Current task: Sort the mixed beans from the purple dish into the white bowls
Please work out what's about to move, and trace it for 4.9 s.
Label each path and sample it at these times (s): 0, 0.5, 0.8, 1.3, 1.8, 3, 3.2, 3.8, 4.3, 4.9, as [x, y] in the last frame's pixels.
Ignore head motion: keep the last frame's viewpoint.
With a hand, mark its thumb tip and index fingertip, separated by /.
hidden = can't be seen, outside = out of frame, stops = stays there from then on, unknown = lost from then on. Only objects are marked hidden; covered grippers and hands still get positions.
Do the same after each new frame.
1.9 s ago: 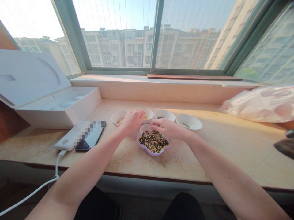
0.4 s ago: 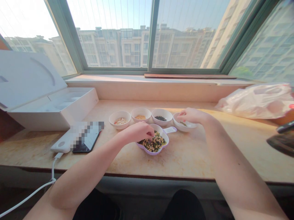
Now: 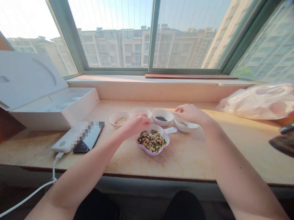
yellow soybean: [149, 124] [141, 116] hidden hidden hidden hidden hidden hidden hidden hidden
left hand: [148, 125]/[150, 128] [140, 115]/[144, 114] [140, 115]/[143, 112] [142, 117]/[145, 115] [143, 117]/[146, 116] [138, 116]/[140, 119] [138, 115]/[141, 116] [139, 114]/[142, 115] [144, 115]/[148, 116] [151, 122]/[153, 124]
right hand: [174, 114]/[174, 116] [150, 149]/[142, 143] [147, 148]/[143, 145] [147, 144]/[146, 147] [146, 135]/[146, 138] unknown

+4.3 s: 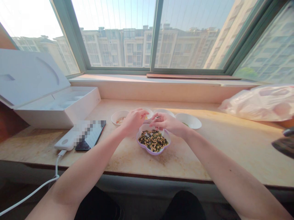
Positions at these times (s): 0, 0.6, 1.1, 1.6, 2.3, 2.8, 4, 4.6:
left hand: [146, 115]/[150, 116] [152, 122]/[155, 124] [142, 113]/[144, 117] [141, 114]/[143, 115] [149, 115]/[151, 117] [153, 118]/[154, 119] [145, 115]/[146, 118] [141, 125]/[144, 127]
right hand: [149, 126]/[152, 122] [150, 124]/[153, 118] [153, 129]/[148, 132] [150, 134]/[146, 136] [150, 121]/[156, 119] [151, 117]/[154, 115] [148, 139]/[145, 142] [151, 126]/[151, 122]

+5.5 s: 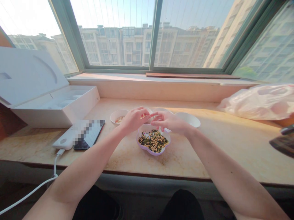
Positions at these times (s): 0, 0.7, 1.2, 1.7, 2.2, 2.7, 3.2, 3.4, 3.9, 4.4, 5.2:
black bean: hidden hidden hidden hidden hidden hidden [145, 140] [146, 139] [156, 115] hidden hidden
left hand: [149, 116]/[148, 119] [145, 119]/[145, 121] [138, 129]/[138, 131] [153, 122]/[152, 120] [144, 112]/[145, 115] [142, 113]/[141, 118] [142, 113]/[142, 114] [142, 113]/[143, 114] [149, 119]/[151, 120] [155, 146]/[154, 143] [150, 135]/[156, 140]
right hand: [149, 125]/[148, 121] [153, 142]/[151, 143] [150, 140]/[150, 139] [149, 119]/[152, 123] [147, 129]/[147, 129] [145, 145]/[142, 141] [146, 140]/[145, 142] [146, 140]/[146, 140] [155, 115]/[155, 118] [167, 112]/[162, 112] [162, 113]/[160, 113]

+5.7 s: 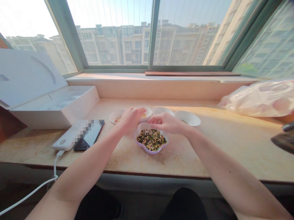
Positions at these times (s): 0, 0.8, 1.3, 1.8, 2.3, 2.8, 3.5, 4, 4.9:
green mung bean: hidden hidden hidden hidden hidden hidden [152, 142] [151, 128] [181, 118]
left hand: [143, 113]/[145, 115] [143, 115]/[144, 116] [144, 116]/[146, 119] [153, 116]/[152, 121] [148, 114]/[147, 118] [141, 113]/[140, 116] [142, 112]/[142, 114] [142, 113]/[145, 114] [152, 141]/[157, 143]
right hand: [151, 126]/[148, 127] [146, 139]/[144, 142] [147, 138]/[144, 141] [151, 118]/[150, 120] [150, 123]/[148, 116] [157, 147]/[156, 146] [153, 142]/[152, 144] [149, 130]/[154, 134] [181, 119]/[184, 121]

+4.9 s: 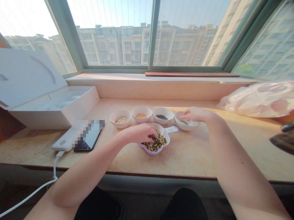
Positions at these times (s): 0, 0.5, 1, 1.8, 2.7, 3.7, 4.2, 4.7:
left hand: [153, 141]/[157, 143] [150, 137]/[157, 143] [152, 140]/[157, 141] [149, 132]/[165, 129] [153, 124]/[156, 115] [151, 137]/[157, 140] [155, 127]/[158, 128] [156, 125]/[158, 119]
right hand: [181, 119]/[184, 121] [179, 119]/[185, 122] [178, 118]/[182, 119] [178, 112]/[179, 113] [155, 116]/[156, 119] [162, 114]/[161, 115] [157, 125]/[157, 127] [152, 124]/[158, 129]

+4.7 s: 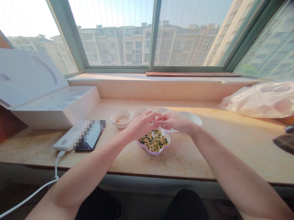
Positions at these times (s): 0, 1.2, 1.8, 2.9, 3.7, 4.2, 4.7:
left hand: [157, 125]/[159, 119] [152, 137]/[158, 139] [155, 134]/[158, 136] [140, 111]/[144, 109] [147, 115]/[151, 115] [153, 117]/[153, 121] [141, 113]/[140, 119]
right hand: [153, 125]/[160, 129] [181, 120]/[184, 119] [172, 112]/[173, 114] [147, 141]/[147, 145] [147, 123]/[148, 128] [151, 116]/[153, 124] [147, 148]/[139, 143]

